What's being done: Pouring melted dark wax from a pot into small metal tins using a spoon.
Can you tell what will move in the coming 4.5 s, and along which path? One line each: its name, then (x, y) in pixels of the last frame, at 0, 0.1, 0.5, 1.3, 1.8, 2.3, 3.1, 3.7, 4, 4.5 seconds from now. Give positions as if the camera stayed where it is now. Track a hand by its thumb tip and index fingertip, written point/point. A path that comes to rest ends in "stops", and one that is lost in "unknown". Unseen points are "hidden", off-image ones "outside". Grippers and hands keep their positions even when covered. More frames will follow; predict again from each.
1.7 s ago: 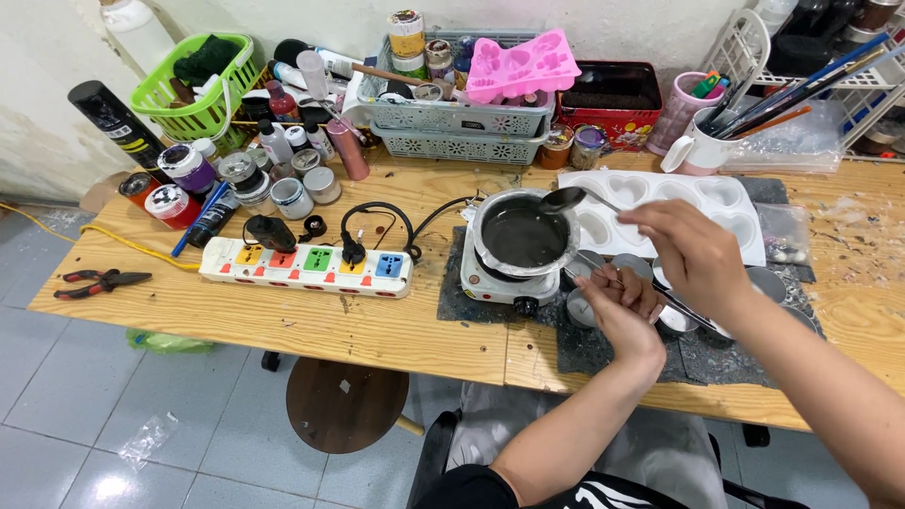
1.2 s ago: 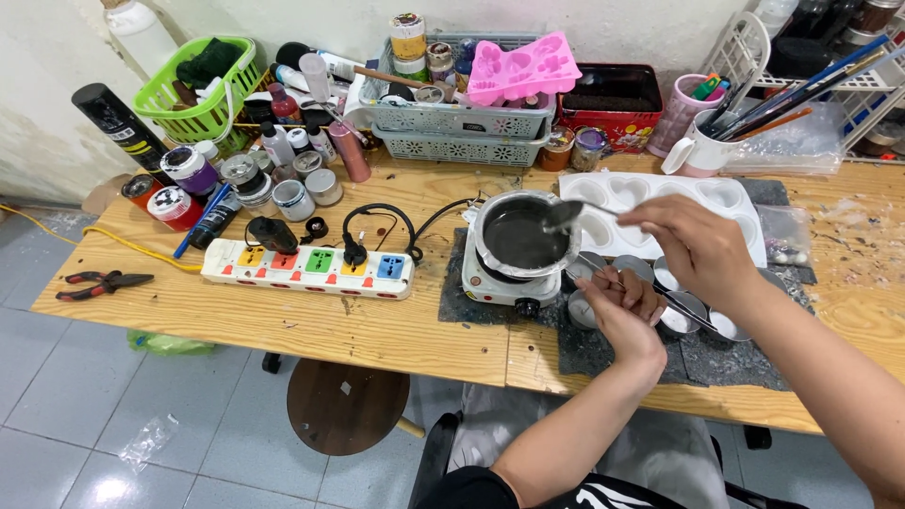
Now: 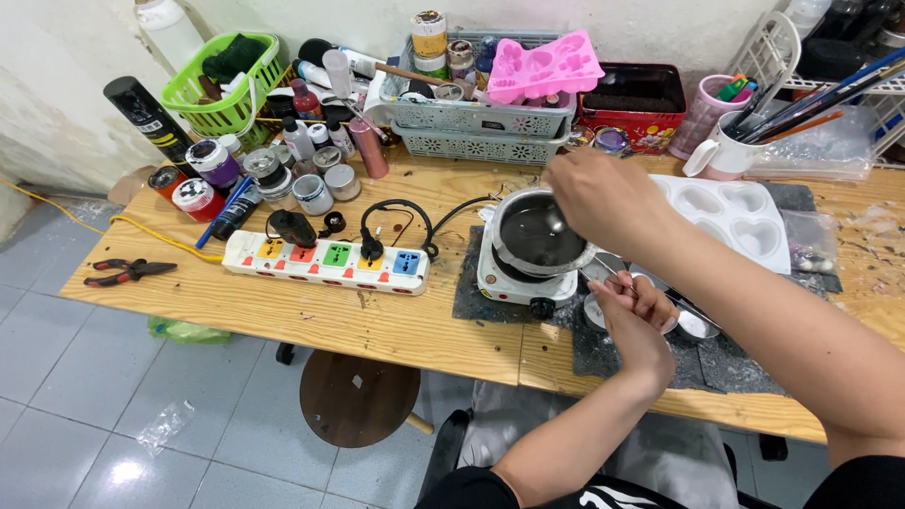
metal spoon: (559, 213) (562, 210) (521, 209) (534, 208) (536, 206) (554, 209) (565, 210) (575, 238) (568, 236) (582, 232)
left hand: (584, 281)/(630, 287) (584, 281)/(631, 288) (581, 286)/(627, 295) (553, 288)/(588, 312) (547, 289)/(581, 313) (538, 287)/(569, 313) (506, 295)/(540, 308) (515, 307)/(543, 302) (516, 313)/(540, 302) (513, 308)/(533, 303)
right hand: (556, 181)/(565, 182) (565, 174)/(575, 176) (534, 197)/(525, 190) (596, 204)/(583, 206) (599, 199)/(585, 198) (625, 193)/(607, 196) (608, 211)/(598, 206) (608, 220)/(590, 228) (618, 205)/(599, 215) (608, 236)/(600, 233)

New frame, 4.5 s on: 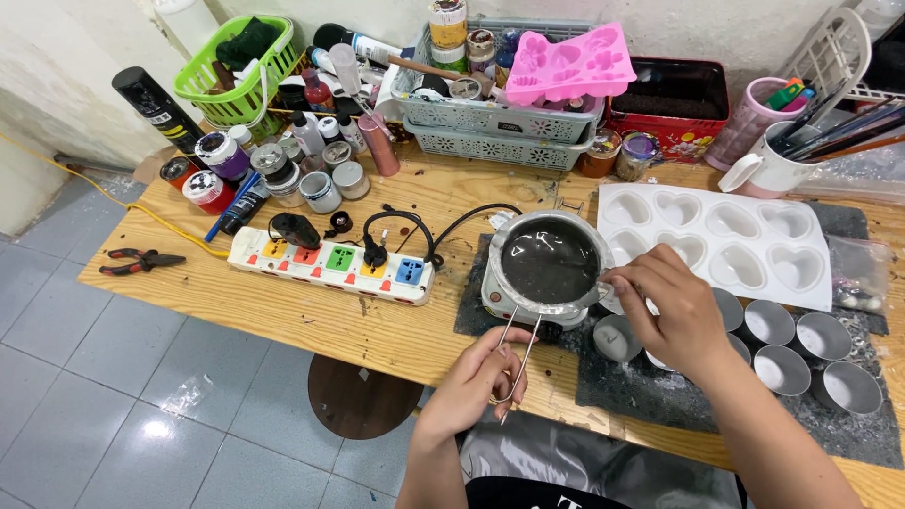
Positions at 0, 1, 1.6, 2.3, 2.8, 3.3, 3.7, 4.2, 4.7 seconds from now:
metal spoon: (588, 274) (579, 256) (584, 259) (577, 280) (580, 265) (570, 286) (569, 281) (565, 276) (589, 263)
left hand: (509, 348)/(532, 342) (503, 342)/(531, 341) (503, 344)/(529, 340) (500, 347)/(527, 341) (493, 343)/(515, 346) (494, 343)/(514, 354) (494, 344)/(514, 354) (495, 348)/(516, 353) (511, 360)/(532, 349)
right hand: (617, 282)/(609, 278) (598, 281)/(588, 260) (611, 286)/(601, 271) (638, 265)/(618, 266) (607, 293)/(600, 282) (626, 278)/(609, 277) (622, 282)/(609, 278) (618, 275)/(605, 270) (638, 234)/(623, 237)

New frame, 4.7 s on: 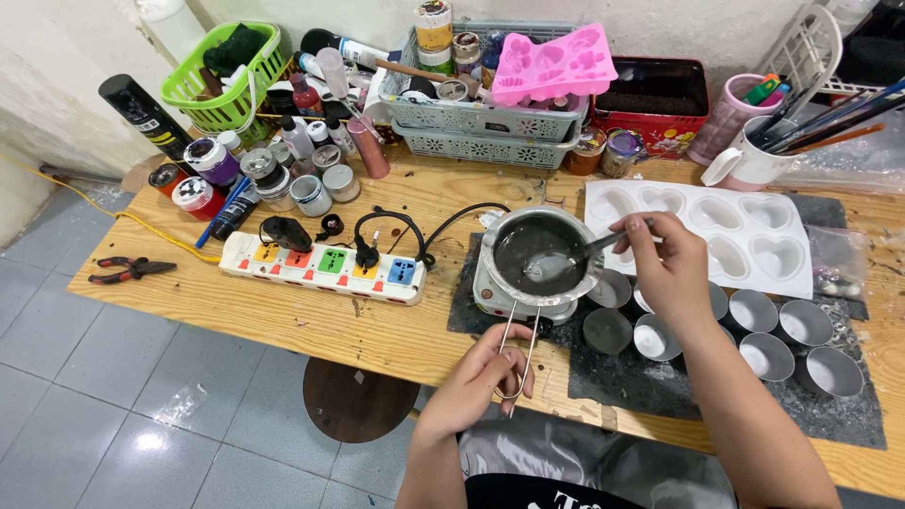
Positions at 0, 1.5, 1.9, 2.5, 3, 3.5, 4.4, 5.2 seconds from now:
metal spoon: (584, 253) (567, 211) (564, 206) (562, 211) (557, 215) (557, 214) (556, 217) (541, 221)
metal tweezers: (716, 340) (716, 340) (716, 340) (711, 285) (589, 276) (581, 273) (593, 252) (640, 264)
left hand: (512, 351)/(532, 340) (583, 181)/(576, 186) (575, 180)/(574, 178) (576, 179)/(573, 179) (572, 182)/(567, 181) (570, 183)/(566, 183) (570, 189)/(566, 187) (542, 203)/(537, 197)
right hand: (631, 224)/(616, 228) (597, 142)/(585, 162) (675, 264)/(686, 260) (688, 287)/(689, 266) (616, 287)/(589, 263) (610, 277)/(590, 262) (612, 251)/(602, 241) (643, 264)/(643, 254)

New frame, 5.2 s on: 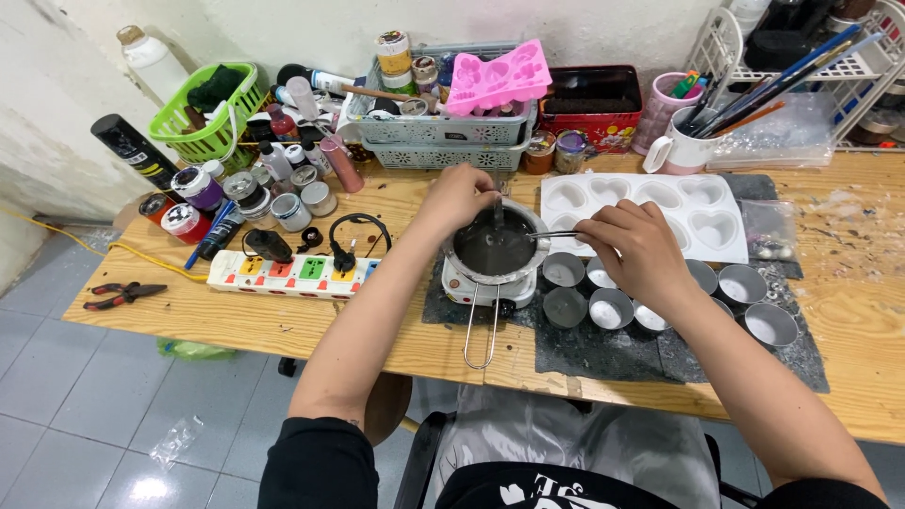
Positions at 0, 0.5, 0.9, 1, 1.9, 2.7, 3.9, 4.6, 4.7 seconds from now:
metal tweezers: (566, 233) (616, 254) (748, 282) (800, 285) (819, 276) (827, 280) (633, 293) hidden hidden
left hand: (497, 199)/(492, 194) (486, 189)/(481, 188) (470, 267)/(467, 256) (457, 305)/(455, 291) (469, 337)/(471, 330) (484, 347)/(505, 352) (508, 320)/(531, 344) (489, 313)/(521, 340) (487, 312)/(520, 337)
right hand: (581, 240)/(580, 231) (637, 263)/(637, 251) (764, 292)/(767, 285) (812, 294)/(815, 294) (835, 283)/(827, 280) (819, 289)/(829, 278) (643, 311)/(652, 299) (484, 196)/(487, 182) (481, 197)/(485, 191)

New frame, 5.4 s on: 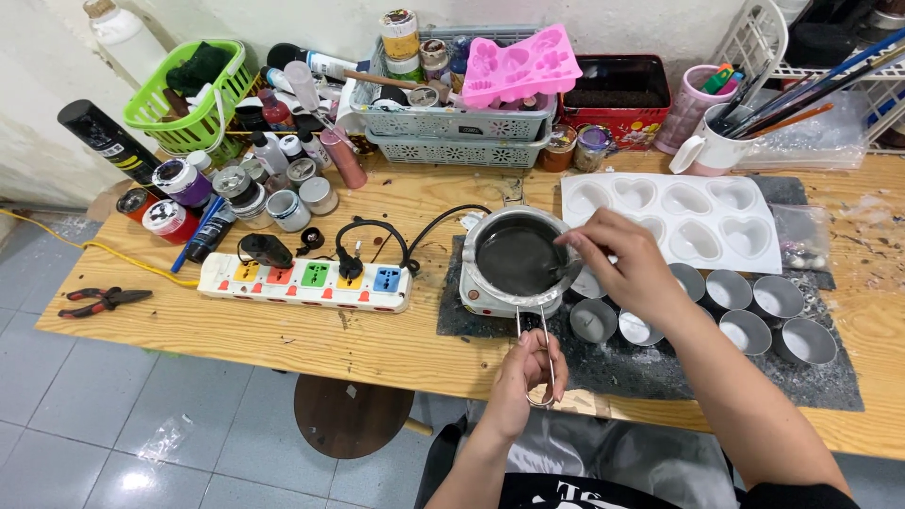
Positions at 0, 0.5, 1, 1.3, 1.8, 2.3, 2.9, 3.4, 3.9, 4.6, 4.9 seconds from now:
metal spoon: (566, 262) (549, 239) (557, 263) (559, 247) (546, 260) (564, 273) (555, 269) (553, 240) (564, 234) (559, 275) (563, 257)
left hand: (517, 332)/(552, 359) (521, 334)/(555, 360) (525, 335)/(557, 360) (525, 334)/(556, 359) (528, 332)/(560, 358) (530, 332)/(560, 358) (532, 334)/(562, 359) (521, 333)/(538, 365) (509, 334)/(526, 363) stops
right hand: (572, 246)/(561, 242) (569, 257)/(560, 241) (589, 249)/(572, 252) (605, 241)/(593, 237) (580, 267)/(567, 257) (580, 273)/(572, 265) (612, 251)/(593, 254) (577, 259)/(568, 241) (591, 260)/(582, 245) (597, 265)/(581, 266) (608, 249)/(594, 247)

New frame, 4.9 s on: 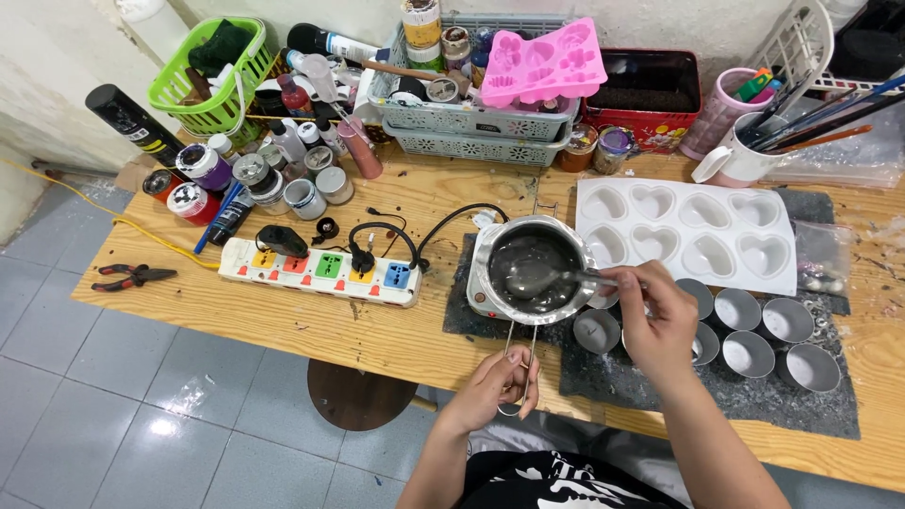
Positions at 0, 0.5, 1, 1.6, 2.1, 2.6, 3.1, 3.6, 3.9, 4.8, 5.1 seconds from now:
right hand: (621, 274)/(606, 269) (585, 292)/(575, 277) (582, 292)/(575, 284) (608, 276)/(601, 268) (617, 268)/(600, 268) (586, 269)/(579, 259) (621, 261)/(609, 254) (599, 276)/(588, 276) (619, 262)/(601, 265) (593, 369)/(597, 352) (610, 377)/(612, 365)

